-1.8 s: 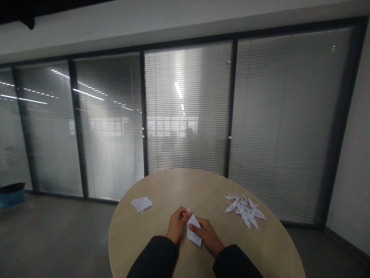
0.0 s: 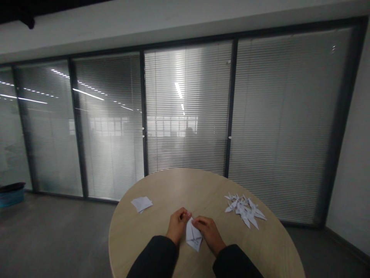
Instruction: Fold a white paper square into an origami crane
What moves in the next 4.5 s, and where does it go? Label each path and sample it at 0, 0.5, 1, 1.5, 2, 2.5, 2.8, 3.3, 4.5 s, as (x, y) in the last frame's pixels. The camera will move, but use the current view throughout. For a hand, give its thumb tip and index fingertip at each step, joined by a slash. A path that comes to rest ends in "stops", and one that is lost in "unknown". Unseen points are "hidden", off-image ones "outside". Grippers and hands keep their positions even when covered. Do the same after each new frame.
partly folded white paper: (194, 234) (191, 230) (193, 223) (196, 231) (190, 219) (186, 213) stops
left hand: (192, 212)/(189, 219) (185, 206)/(182, 218) (183, 207)/(183, 210) (195, 224)/(194, 213) (190, 218)/(185, 220) unknown
right hand: (191, 220)/(192, 228) (191, 219)/(190, 224) (195, 215)/(193, 217) (197, 218)/(195, 212) (196, 220)/(192, 215) (190, 229)/(182, 219) (187, 229)/(185, 225) (186, 228)/(183, 222) (192, 221)/(189, 222)

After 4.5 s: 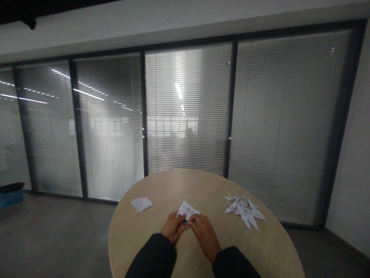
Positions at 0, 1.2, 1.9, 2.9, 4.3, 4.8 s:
partly folded white paper: (187, 212) (193, 215) (197, 211) (196, 212) (195, 217) (194, 219)
left hand: (189, 215)/(189, 213) (195, 223)/(195, 214) (190, 214)/(187, 206) stops
right hand: (191, 221)/(189, 223) (195, 219)/(195, 215) (198, 214)/(198, 215) (198, 212)/(198, 214) (192, 219)/(191, 219) (191, 220)/(190, 222)

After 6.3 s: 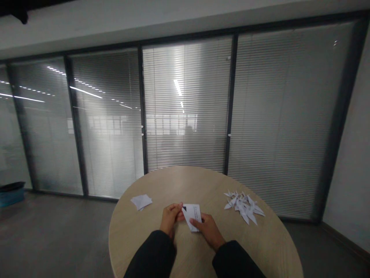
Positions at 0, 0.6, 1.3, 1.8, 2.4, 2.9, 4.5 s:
left hand: (184, 203)/(184, 209) (183, 202)/(184, 210) (189, 209)/(185, 215) (191, 211)/(187, 215) (190, 211)/(189, 212) (188, 209)/(187, 213) (189, 208)/(185, 211)
right hand: (189, 219)/(188, 219) (189, 220)/(188, 220) (190, 218)/(188, 218) (191, 218)/(190, 219) (194, 213)/(194, 212) (193, 216)/(190, 208) (190, 216)/(192, 212)

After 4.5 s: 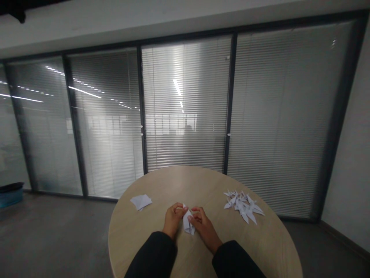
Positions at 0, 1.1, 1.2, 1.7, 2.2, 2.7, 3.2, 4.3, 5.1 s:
partly folded white paper: (188, 221) (191, 223) (191, 224) (192, 221) (192, 221) (191, 223) (191, 223) (190, 229) (190, 229)
left hand: (189, 208)/(185, 211) (192, 212)/(187, 213) (193, 213)/(187, 214) (192, 213)/(190, 213) (193, 214)/(191, 213) (193, 215)/(191, 216) (192, 212)/(190, 216) (189, 207)/(189, 215) (187, 205)/(186, 212)
right hand: (190, 216)/(192, 211) (190, 217)/(192, 215) (190, 216)/(192, 216) (192, 214)/(193, 215) (192, 214)/(193, 218) (191, 217)/(193, 219) (190, 217)/(189, 220) (187, 224)/(189, 227) (187, 226)/(190, 229)

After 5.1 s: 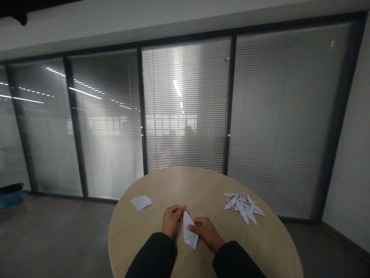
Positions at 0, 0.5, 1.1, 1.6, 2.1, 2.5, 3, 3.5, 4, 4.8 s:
partly folded white paper: (190, 230) (189, 230) (190, 230) (191, 230) (191, 229) (192, 228) (192, 230) (190, 229) (187, 223) (188, 223)
left hand: (187, 205)/(186, 213) (185, 204)/(183, 216) (190, 209)/(187, 218) (188, 206)/(188, 216) (192, 211)/(189, 218) (191, 211)/(189, 216) (193, 213)/(189, 216) (192, 211)/(188, 214) (187, 207)/(185, 211) (192, 212)/(188, 214)
right hand: (187, 226)/(190, 229) (187, 227)/(189, 229) (187, 225)/(189, 228) (187, 225)/(190, 228) (188, 223)/(190, 227) (189, 222)/(190, 225) (191, 216)/(191, 226) stops

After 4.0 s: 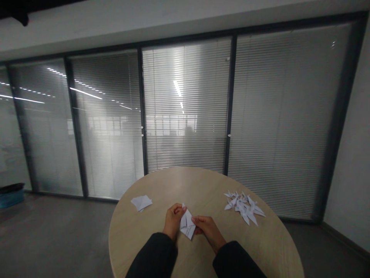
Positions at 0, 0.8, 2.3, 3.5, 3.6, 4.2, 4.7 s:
partly folded white paper: (187, 223) (188, 223) (190, 217) (194, 215) (193, 213) (190, 210) (188, 211)
left hand: (188, 207)/(185, 211) (193, 212)/(189, 214) (188, 208)/(180, 195) (192, 215)/(192, 205) (191, 214)/(192, 204) (188, 209)/(186, 210) (188, 211)/(187, 207)
right hand: (191, 217)/(188, 224) (192, 218)/(191, 226) (194, 216)/(195, 221) (197, 211)/(198, 205) (198, 212)/(200, 202) (192, 226)/(184, 221) (187, 229)/(187, 224)

